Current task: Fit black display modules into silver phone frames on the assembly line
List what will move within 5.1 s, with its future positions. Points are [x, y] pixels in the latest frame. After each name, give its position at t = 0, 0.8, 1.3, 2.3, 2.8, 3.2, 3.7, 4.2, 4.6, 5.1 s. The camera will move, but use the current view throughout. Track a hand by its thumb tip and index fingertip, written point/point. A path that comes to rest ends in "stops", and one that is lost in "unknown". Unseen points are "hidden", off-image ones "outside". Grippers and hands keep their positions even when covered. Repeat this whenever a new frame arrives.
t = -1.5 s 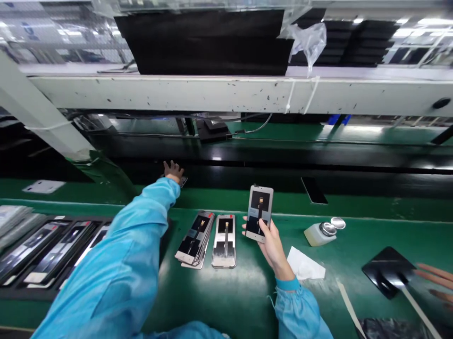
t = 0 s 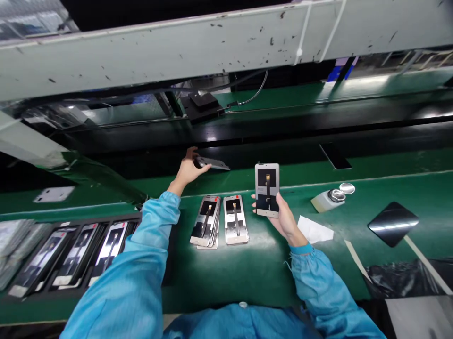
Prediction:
black display module: [268, 189] [311, 170] [299, 172] [294, 168] [278, 166] [265, 173] [237, 188] [221, 190] [214, 198] [212, 202]
silver phone frame: [211, 163] [185, 255] hidden [191, 202] [195, 196] [194, 192] [187, 189] [194, 190] [199, 196] [201, 204]
left hand: [210, 169]/[199, 153] [94, 249]/[154, 202] unknown
right hand: [272, 193]/[257, 193] [313, 211]/[272, 178] [301, 217]/[274, 176] [289, 209]/[274, 170] [280, 215]/[264, 174] [251, 242]/[245, 194] [243, 242]/[235, 196] [229, 240]/[221, 193] [221, 242]/[212, 195] [214, 245]/[212, 194]

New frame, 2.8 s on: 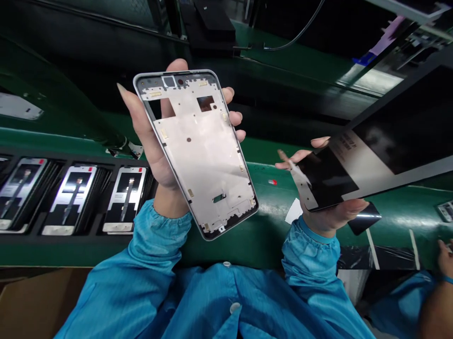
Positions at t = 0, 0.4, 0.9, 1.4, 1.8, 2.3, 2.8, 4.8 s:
black display module: [379, 141] [350, 147] [286, 158] [262, 155] [250, 162] [246, 167] [248, 161] [215, 132]
silver phone frame: [197, 153] [198, 147] [189, 140] [206, 142] [218, 154] [234, 168] [242, 158] [215, 132]
left hand: [113, 57]/[186, 44] [138, 74]/[177, 62] [98, 76]/[156, 58] [140, 96]/[180, 78] [179, 138]/[199, 92] [231, 180]/[237, 118] [244, 189]/[250, 126] unknown
right hand: [357, 205]/[328, 148] [289, 225]/[294, 167] [274, 222]/[284, 167] [259, 217]/[263, 158] [249, 218]/[249, 159] [239, 220]/[248, 157] [233, 214]/[253, 160] [214, 157]/[229, 172]

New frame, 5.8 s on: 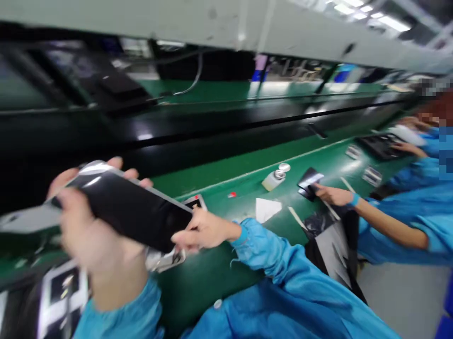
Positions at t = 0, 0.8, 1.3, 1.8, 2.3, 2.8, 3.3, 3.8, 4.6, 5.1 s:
black display module: [127, 207] [118, 216] [110, 219] [118, 211] [215, 159] [224, 157] [233, 162] stops
silver phone frame: [127, 207] [118, 216] [110, 219] [118, 211] [215, 159] [224, 157] [233, 162] stops
black display module: [307, 189] [307, 189] [307, 189] [307, 189] [307, 189] [307, 189] [309, 184] [310, 178] [190, 202] [193, 200]
black display module: [311, 179] [311, 179] [311, 179] [311, 179] [311, 179] [311, 179] [312, 175] [314, 172] [174, 196] [174, 190]
right hand: [172, 245]/[191, 259] [173, 226]/[188, 251] [171, 231]/[194, 242] [169, 218]/[185, 223] [215, 158]/[215, 165] [217, 163]/[224, 161] unknown

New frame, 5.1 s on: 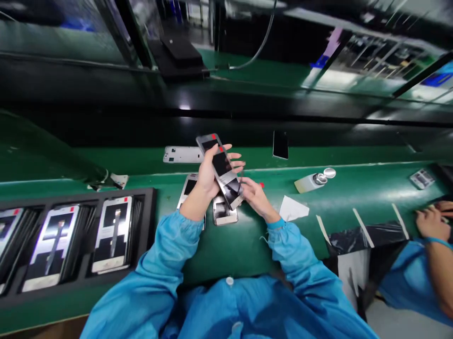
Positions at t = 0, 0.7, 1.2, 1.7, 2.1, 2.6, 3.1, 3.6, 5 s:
black display module: [226, 176] [237, 199] [238, 211] [239, 212] [243, 186] [244, 170] [225, 151] [220, 153] [268, 165]
black display module: [214, 160] [223, 185] [227, 202] stops
left hand: [223, 145]/[231, 149] [212, 150]/[213, 158] [224, 161]/[216, 170] unknown
right hand: [241, 189]/[238, 181] [236, 200]/[237, 199] [237, 213]/[239, 210] [236, 213]/[240, 213] [248, 190]/[248, 183] [256, 163]/[259, 160] [273, 174]/[272, 179] [264, 181]/[268, 187] [274, 158]/[260, 159]

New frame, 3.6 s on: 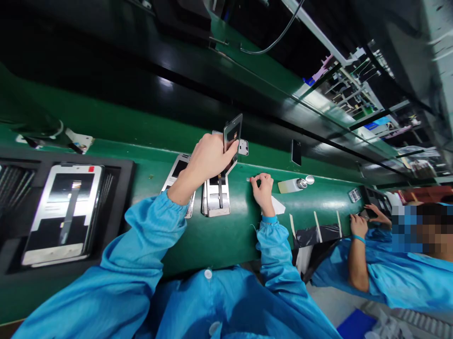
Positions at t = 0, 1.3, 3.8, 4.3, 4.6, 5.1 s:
black display module: [232, 137] [260, 161] hidden hidden [357, 175] [364, 160]
silver phone frame: [234, 145] [234, 145] [257, 219] [263, 215] [263, 211] [205, 145]
right hand: [252, 176]/[254, 182] [269, 156]/[255, 154] unknown

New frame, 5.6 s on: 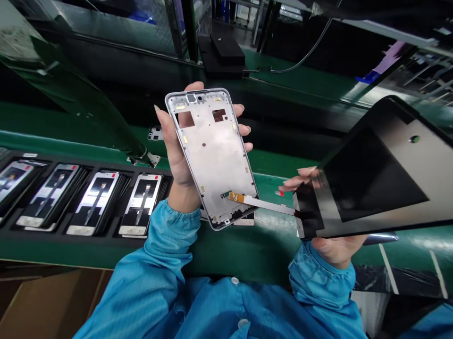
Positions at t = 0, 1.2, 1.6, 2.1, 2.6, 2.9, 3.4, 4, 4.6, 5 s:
black display module: [372, 174] [378, 161] [349, 160] [334, 162] [299, 168] [287, 177] [272, 171] [259, 166] [250, 164] [285, 206]
silver phone frame: [212, 157] [208, 160] [206, 163] [208, 160] [218, 150] [210, 146] [227, 145] [250, 160] [248, 164] [285, 206]
left hand: [153, 81]/[198, 74] [130, 79]/[203, 73] [139, 84]/[199, 76] [95, 87]/[205, 85] [159, 115]/[202, 90] [158, 108]/[186, 82] [193, 118]/[207, 92] [252, 176]/[253, 131] [230, 131]/[261, 128] [274, 159]/[293, 177]
right hand: [309, 243]/[315, 180] [393, 222]/[324, 164] [377, 190]/[322, 168] [374, 187]/[301, 170] [285, 221]/[300, 174] [279, 222]/[292, 175] [267, 216]/[269, 165] [245, 214]/[262, 162] [247, 194]/[260, 151] [321, 175]/[285, 194]

